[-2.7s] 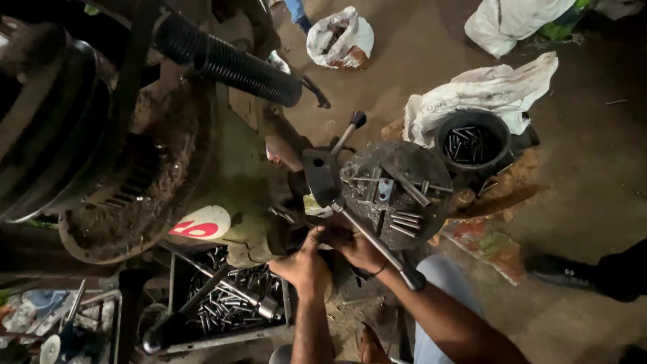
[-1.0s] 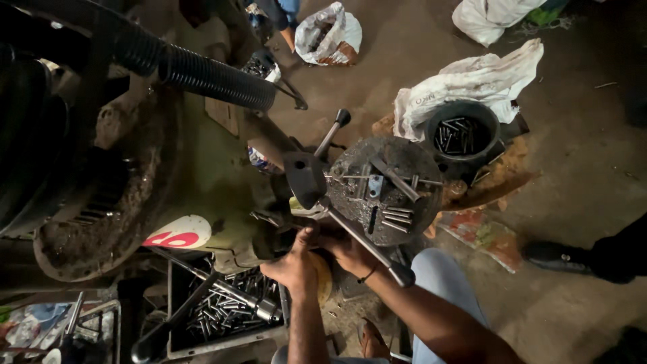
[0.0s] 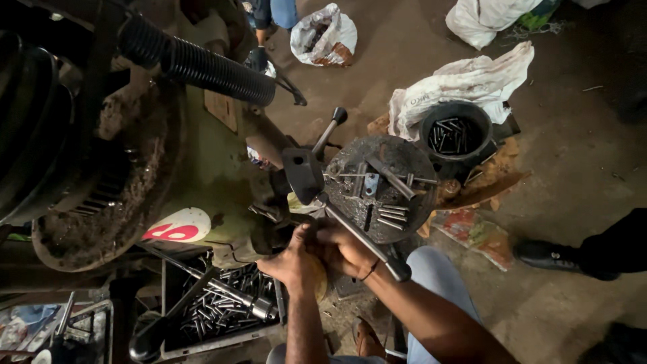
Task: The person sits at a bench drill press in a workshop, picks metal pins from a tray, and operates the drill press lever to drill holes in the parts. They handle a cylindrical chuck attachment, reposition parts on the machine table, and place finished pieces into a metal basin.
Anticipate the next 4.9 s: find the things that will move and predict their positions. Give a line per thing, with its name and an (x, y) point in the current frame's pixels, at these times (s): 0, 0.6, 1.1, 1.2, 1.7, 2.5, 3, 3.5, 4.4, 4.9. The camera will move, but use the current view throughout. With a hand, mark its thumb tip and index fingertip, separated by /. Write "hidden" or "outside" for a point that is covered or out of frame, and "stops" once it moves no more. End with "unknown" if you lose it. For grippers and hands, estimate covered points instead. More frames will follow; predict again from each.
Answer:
dark metal collar bracket: (284, 237) (283, 236) (284, 236) (283, 236) (281, 235) (288, 234) (292, 229) (295, 228) (292, 227) (296, 234)
left hand: (303, 224)/(287, 221) (302, 221)/(289, 220) (302, 223)/(286, 220) (303, 224)/(286, 222) (303, 227)/(280, 220) (304, 222)/(284, 219) (302, 224)/(271, 222) (305, 224)/(275, 224) (306, 237)/(287, 224) (310, 235)/(282, 223)
right hand: (320, 231)/(312, 229) (317, 223)/(310, 226) (315, 222)/(306, 227) (317, 230)/(307, 227) (336, 217)/(329, 210) (325, 248)/(314, 212) (308, 246)/(300, 212) (311, 248)/(303, 216) (309, 246)/(306, 219) (318, 243)/(314, 217)

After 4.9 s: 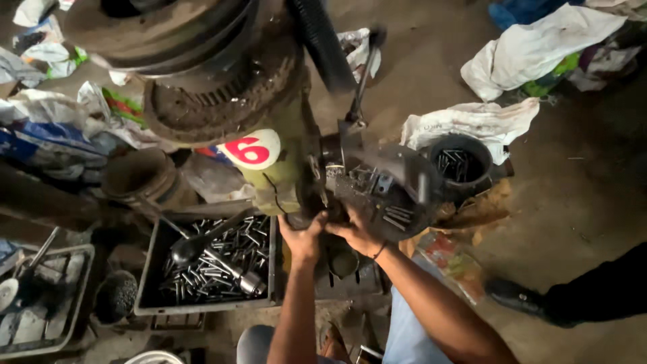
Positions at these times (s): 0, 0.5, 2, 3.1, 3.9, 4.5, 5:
drill press feed lever with black knobs: (352, 147) (352, 147) (360, 130) (361, 135) (353, 135) (354, 143) (347, 145)
dark metal collar bracket: (308, 213) (309, 214) (318, 205) (321, 205) (318, 205) (314, 208) (307, 210)
left hand: (323, 215)/(298, 200) (321, 219)/(292, 197) (283, 199)/(297, 179) (290, 196)/(304, 179) (288, 196)/(296, 177) (281, 196)/(296, 175) (279, 197)/(294, 177)
right hand: (327, 226)/(327, 202) (358, 217)/(359, 200) (383, 137)/(377, 118) (356, 131)/(353, 143) (350, 161)/(361, 120) (359, 154)/(365, 142) (319, 174)/(311, 171)

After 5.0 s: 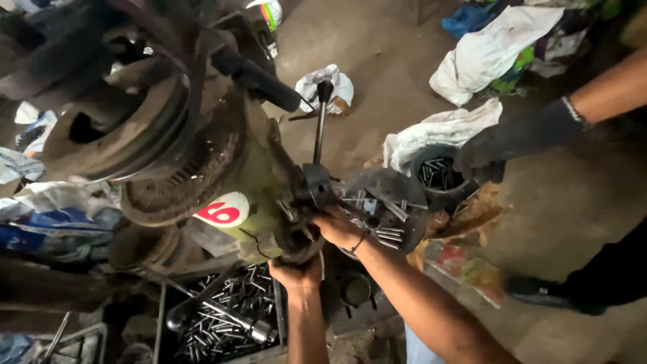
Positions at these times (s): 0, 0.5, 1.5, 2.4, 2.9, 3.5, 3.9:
right hand: (307, 213)/(299, 212) (299, 213)/(296, 211) (304, 213)/(301, 205) (319, 212)/(316, 208) stops

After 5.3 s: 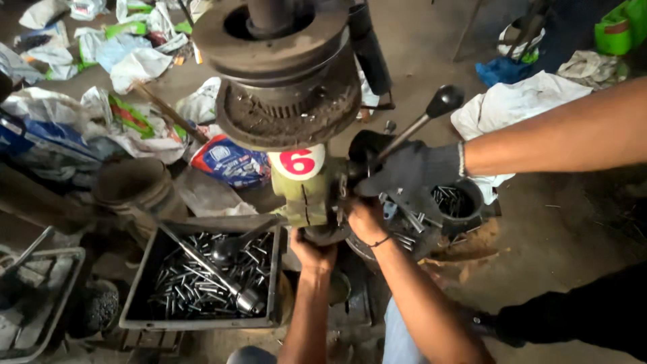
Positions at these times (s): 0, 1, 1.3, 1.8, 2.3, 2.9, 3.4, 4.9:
left hand: (296, 220)/(311, 204) (296, 221)/(312, 205) (298, 220)/(313, 205) (297, 222)/(313, 205) (295, 218)/(308, 199) (296, 223)/(310, 204) (295, 220)/(309, 201) (287, 214)/(302, 190)
right hand: (344, 201)/(346, 191) (349, 199)/(348, 188) (348, 200)/(350, 186) (353, 189)/(351, 179) (355, 191)/(352, 182) (346, 211)/(342, 194) (351, 217)/(350, 217) (352, 204)/(349, 199)

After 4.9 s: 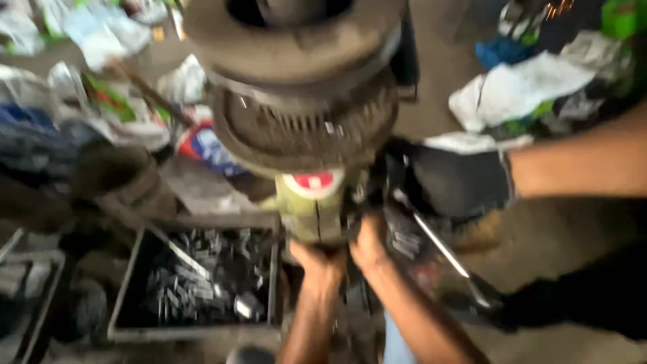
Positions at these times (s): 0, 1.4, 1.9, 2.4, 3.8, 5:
dark metal collar bracket: (328, 239) (331, 225) (330, 225) (332, 222) (329, 231) (327, 232)
left hand: (293, 218)/(308, 191) (288, 205)/(307, 181) (288, 205)/(307, 181) (287, 204)/(308, 180) (281, 211)/(306, 187) (293, 208)/(314, 188)
right hand: (357, 201)/(355, 196) (357, 188)/(356, 183) (356, 185)/(354, 179) (361, 183)/(358, 182) (399, 244)/(401, 239) (330, 241)/(337, 212)

